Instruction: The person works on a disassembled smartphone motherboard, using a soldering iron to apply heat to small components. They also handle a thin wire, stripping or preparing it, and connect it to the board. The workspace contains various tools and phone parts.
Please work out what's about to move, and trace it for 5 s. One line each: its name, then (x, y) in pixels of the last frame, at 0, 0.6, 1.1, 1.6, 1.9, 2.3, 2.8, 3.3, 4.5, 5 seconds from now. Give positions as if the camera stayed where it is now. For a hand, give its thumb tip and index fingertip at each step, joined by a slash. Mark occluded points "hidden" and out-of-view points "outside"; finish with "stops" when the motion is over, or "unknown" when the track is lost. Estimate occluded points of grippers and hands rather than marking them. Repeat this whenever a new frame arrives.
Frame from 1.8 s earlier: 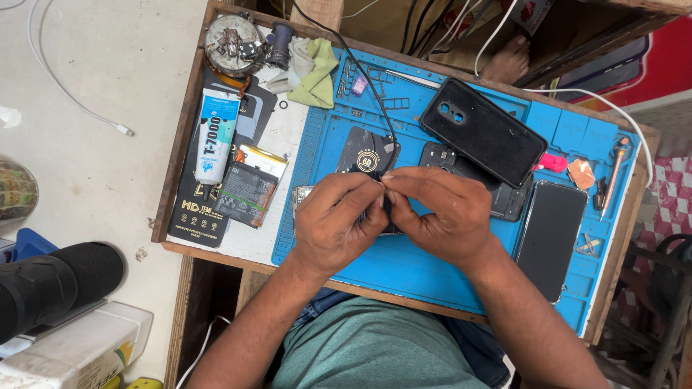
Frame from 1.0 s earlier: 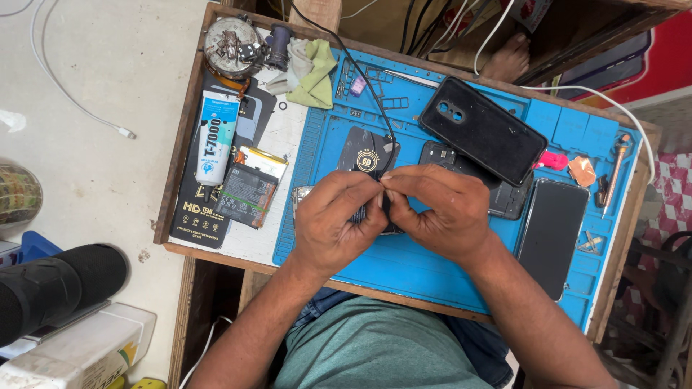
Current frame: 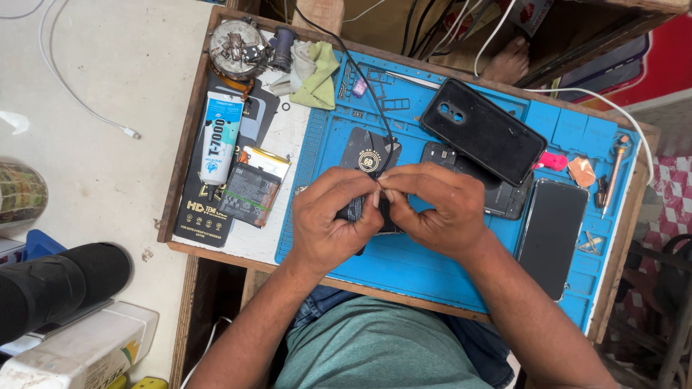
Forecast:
thin black cable with stripped wire ends: (373, 92) (377, 93) (379, 96) (379, 97) (387, 96) (386, 97) (378, 100) (376, 103) (375, 105) (392, 103)
left hand: (379, 196)/(376, 185) (380, 197)/(381, 188) (370, 188)/(375, 185) (361, 186)/(368, 185) (371, 195)/(365, 170) (377, 194)/(374, 182) (367, 180)/(366, 174) (364, 173)/(359, 186) (362, 187)/(361, 183) (333, 175)/(335, 202)
right hand: (386, 188)/(387, 180) (391, 181)/(393, 181) (402, 171)/(393, 156) (384, 178)/(385, 168) (388, 178)/(389, 170) (385, 181)/(388, 173) (382, 188)/(384, 180) stops

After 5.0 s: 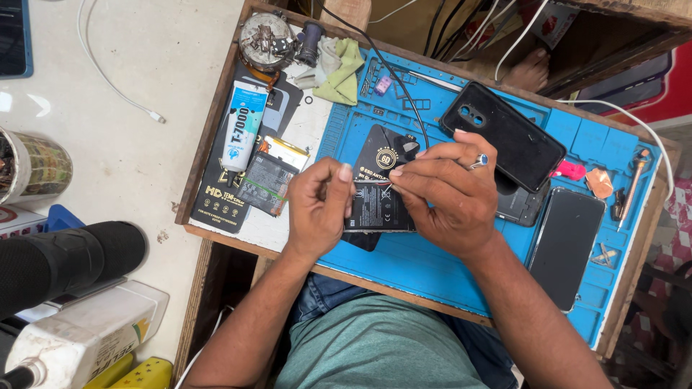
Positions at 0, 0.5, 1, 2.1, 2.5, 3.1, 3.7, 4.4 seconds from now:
thin black cable with stripped wire ends: (411, 100) (408, 103) (404, 106) (370, 101) (363, 97) (356, 99) stops
left hand: (348, 169)/(348, 196) (382, 196)/(372, 182) (378, 190)/(373, 181) (330, 193)/(331, 172) (327, 192)/(325, 173) (319, 186)/(321, 172) (322, 181)/(321, 178) (321, 179)/(323, 179)
right hand: (392, 184)/(394, 180) (393, 179)/(396, 175) (392, 177)/(393, 175) (350, 184)/(350, 182) stops

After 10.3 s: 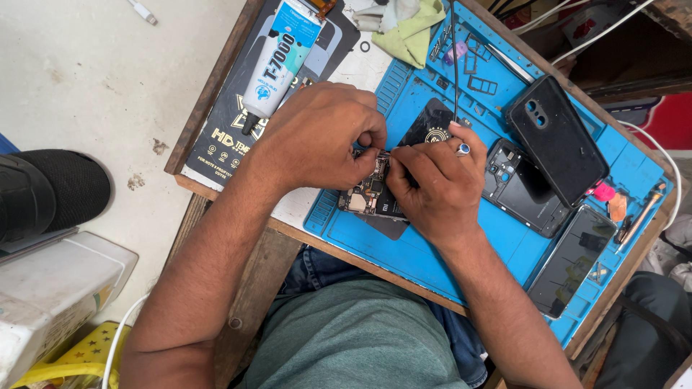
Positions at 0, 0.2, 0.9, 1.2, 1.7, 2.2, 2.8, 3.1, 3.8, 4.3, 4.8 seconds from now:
thin black cable with stripped wire ends: (456, 71) (457, 71) (456, 72) (456, 71) (456, 71) (457, 72) (454, 71) (456, 65) (460, 48) stops
left hand: (364, 152)/(366, 151) (364, 153)/(366, 151) (366, 153)/(368, 152) (363, 153)/(367, 151) (365, 154)/(367, 152) (365, 154)/(367, 150) (379, 154)/(372, 150) (378, 152)/(372, 147) (378, 161)/(375, 154) stops

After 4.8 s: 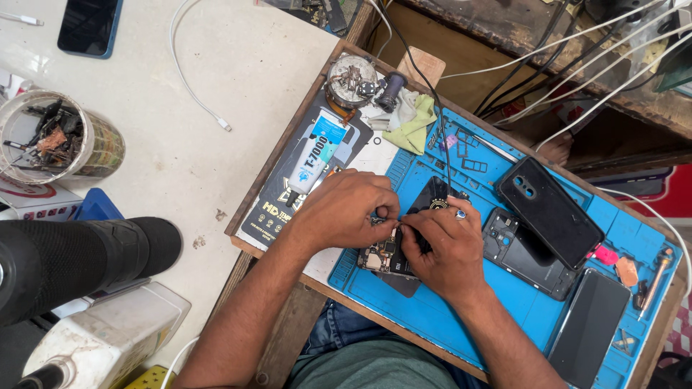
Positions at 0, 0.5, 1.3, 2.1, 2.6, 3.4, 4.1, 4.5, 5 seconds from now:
thin black cable with stripped wire ends: (444, 138) (446, 138) (445, 139) (441, 139) (445, 150) stops

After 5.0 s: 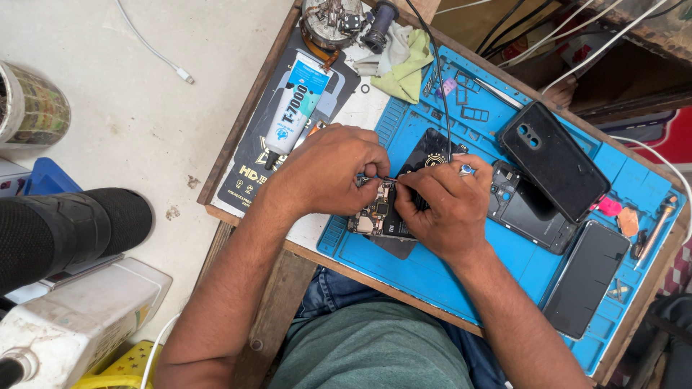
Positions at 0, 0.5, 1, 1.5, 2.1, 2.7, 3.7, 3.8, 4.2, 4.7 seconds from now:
thin black cable with stripped wire ends: (444, 103) (443, 101) (443, 102) (442, 101) (442, 97) (445, 99) (445, 97) (446, 95) (441, 91) (441, 84)

